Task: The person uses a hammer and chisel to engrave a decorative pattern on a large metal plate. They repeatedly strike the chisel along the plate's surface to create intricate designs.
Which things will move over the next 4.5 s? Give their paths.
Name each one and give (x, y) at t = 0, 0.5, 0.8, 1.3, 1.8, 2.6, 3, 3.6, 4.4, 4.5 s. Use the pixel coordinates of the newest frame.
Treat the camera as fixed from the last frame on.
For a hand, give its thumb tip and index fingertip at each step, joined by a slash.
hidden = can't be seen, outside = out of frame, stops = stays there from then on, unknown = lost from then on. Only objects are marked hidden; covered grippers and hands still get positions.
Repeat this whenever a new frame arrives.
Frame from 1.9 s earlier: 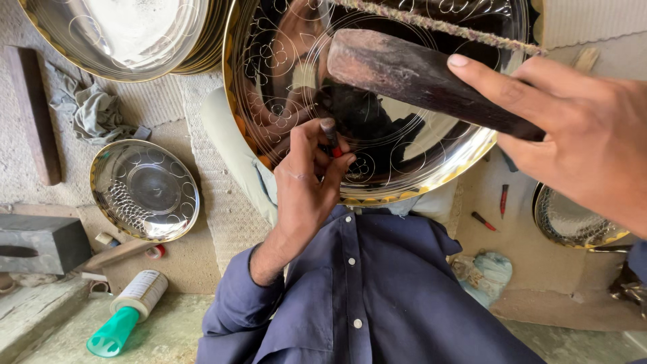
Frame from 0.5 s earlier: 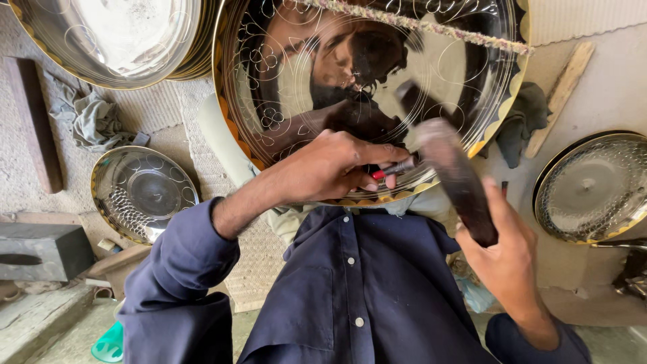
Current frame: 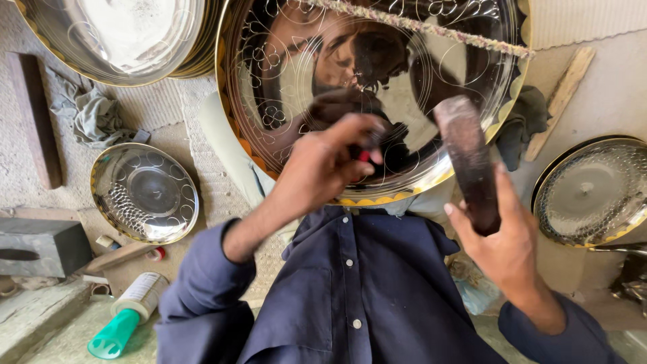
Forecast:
dark wooden mallet block: (469, 164) (439, 106) (405, 104) (419, 64) (424, 110) (484, 179) (467, 127) (392, 104) (393, 113) (390, 83)
small chisel with red band: (368, 148) (345, 143) (329, 147) (328, 149) (343, 148) (401, 178) (341, 143) (324, 152) (326, 158) (327, 151)
left hand: (365, 169)/(380, 129) (350, 163)/(340, 117) (345, 160)/(321, 130) (346, 159)/(318, 131) (358, 161)/(338, 135) (380, 189)/(420, 163) (354, 160)/(336, 119) (344, 159)/(310, 138) (346, 160)/(310, 147) (350, 159)/(316, 139)
right hand: (455, 208)/(492, 162) (480, 161)/(472, 90) (471, 139)/(422, 77) (493, 106)/(442, 34) (493, 147)/(436, 77) (477, 223)/(499, 182) (500, 170)/(505, 114) (467, 123)/(397, 68) (481, 121)/(401, 76) (479, 122)/(402, 70)

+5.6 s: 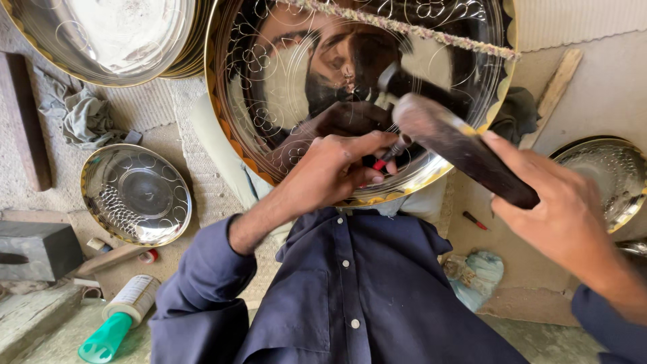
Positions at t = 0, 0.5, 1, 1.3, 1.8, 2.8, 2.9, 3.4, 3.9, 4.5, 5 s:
dark wooden mallet block: (465, 150) (471, 195) (530, 159) (592, 183) (518, 154) (472, 204) (493, 202) (505, 204) (552, 199) (470, 178) (480, 95)
small chisel with red band: (389, 155) (400, 160) (396, 150) (392, 145) (407, 158) (413, 182) (417, 174) (415, 183) (410, 169) (403, 163) (345, 140)
left hand: (380, 176)/(401, 136) (386, 179)/(422, 160) (388, 173)/(404, 128) (388, 169)/(396, 120) (397, 178)/(427, 136) (391, 188)/(437, 173) (389, 181)/(437, 162) (393, 184)/(439, 173) (392, 181)/(432, 155) (384, 164)/(420, 146) (363, 154)/(342, 123)
right hand: (496, 192)/(501, 129) (461, 221)/(496, 189) (460, 199)/(493, 184) (513, 207)/(594, 176) (496, 211)/(528, 158) (471, 231)/(505, 214) (475, 227)/(521, 212) (486, 226)/(527, 217) (501, 222)/(580, 201) (481, 216)/(506, 174) (508, 147)/(534, 83)

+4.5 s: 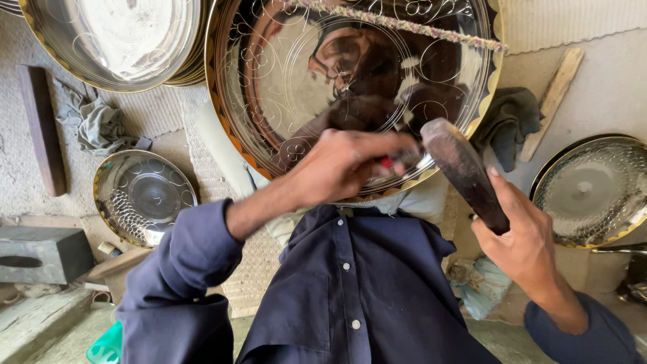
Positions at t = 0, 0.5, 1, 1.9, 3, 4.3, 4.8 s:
dark wooden mallet block: (467, 174) (469, 88) (433, 103) (548, 145) (496, 144) (487, 167) (436, 165)
small chisel with red band: (396, 159) (339, 138) (362, 135) (297, 114) (337, 139) (355, 151) (348, 149)
left hand: (378, 161)/(413, 141) (357, 151)/(335, 120) (370, 153)/(361, 113) (318, 125)/(297, 96) (337, 166)/(338, 117) (339, 168)/(370, 127) (340, 169)/(360, 121)
right hand: (479, 213)/(503, 169) (501, 139)/(521, 73) (504, 135)/(442, 70) (471, 180)/(520, 151) (452, 215)/(516, 136) (455, 223)/(486, 165) (439, 218)/(459, 154)

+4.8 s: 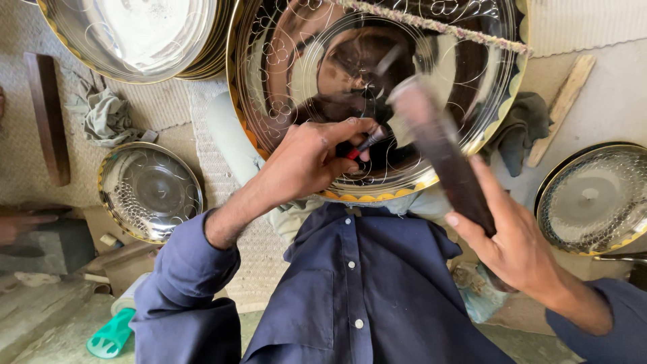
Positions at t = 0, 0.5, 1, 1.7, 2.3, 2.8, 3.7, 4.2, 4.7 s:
dark wooden mallet block: (450, 167) (433, 166) (583, 122) (543, 129) (594, 134) (505, 74) (592, 62) (448, 104) (472, 103)
small chisel with red band: (362, 147) (360, 145) (329, 134) (305, 112) (346, 117) (344, 113) (355, 113) (354, 124) (387, 119)
left hand: (352, 167)/(376, 119) (352, 163)/(374, 119) (344, 143)/(325, 114) (320, 123)/(304, 97) (359, 129)/(340, 99) (360, 125)/(337, 99) (365, 127)/(354, 94) (368, 128)/(354, 97) (379, 132)/(387, 99)
right hand: (451, 220)/(474, 157) (458, 219)/(482, 150) (486, 166)/(543, 132) (454, 163)/(497, 141) (499, 175)/(545, 147) (495, 149)/(580, 65) (565, 125)/(594, 84) (534, 144)/(505, 94) (514, 156)/(520, 89)

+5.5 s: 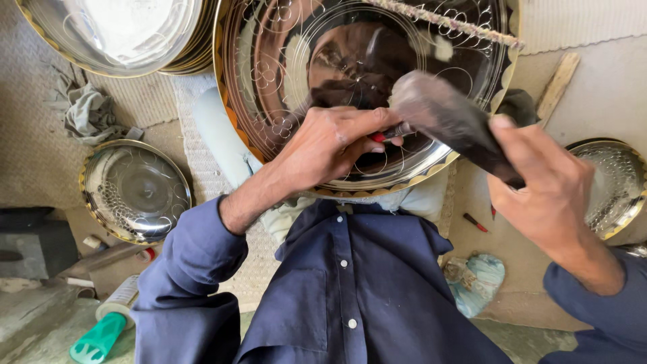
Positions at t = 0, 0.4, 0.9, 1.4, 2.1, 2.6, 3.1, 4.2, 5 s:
dark wooden mallet block: (457, 126) (451, 131) (588, 125) (433, 86) (419, 87) (430, 78) (511, 65) (557, 104) (457, 106)
small chisel with red band: (389, 133) (386, 134) (389, 127) (347, 114) (342, 119) (341, 120) (317, 134) (341, 132) (358, 136)
left hand: (377, 145)/(404, 110) (373, 142)/(401, 107) (367, 137)/(403, 106) (350, 125)/(347, 89) (347, 130)/(338, 99) (350, 134)/(340, 102) (329, 135)/(312, 125) (351, 150)/(337, 109) (358, 156)/(359, 108)
right hand: (496, 158)/(521, 111) (490, 169)/(498, 115) (502, 165)/(538, 118) (502, 138)/(478, 74) (503, 121)/(452, 52) (514, 124)/(455, 61) (490, 117)/(577, 61) (491, 173)/(581, 121) (493, 169)/(477, 98)

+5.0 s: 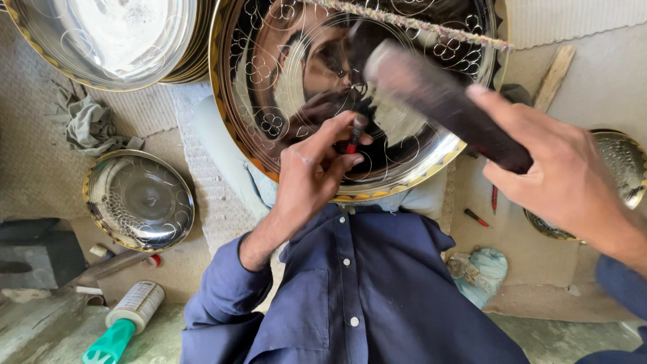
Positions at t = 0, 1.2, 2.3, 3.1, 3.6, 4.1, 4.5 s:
dark wooden mallet block: (450, 106) (460, 165) (375, 111) (429, 113) (449, 170) (484, 148) (451, 114)
small chisel with red band: (354, 139) (353, 138) (310, 151) (351, 138) (384, 164) (367, 145) (353, 135)
left hand: (354, 158)/(353, 112) (354, 160)/(358, 116) (323, 151)/(297, 133) (351, 163)/(352, 119) (364, 177)/(400, 142) (354, 165)/(377, 124) (348, 160)/(354, 117)
right hand: (488, 167)/(469, 98) (463, 199)/(492, 161) (468, 113)/(383, 73) (480, 171)/(455, 97) (452, 211)/(486, 158) (476, 193)/(520, 142) (480, 167)/(469, 104)

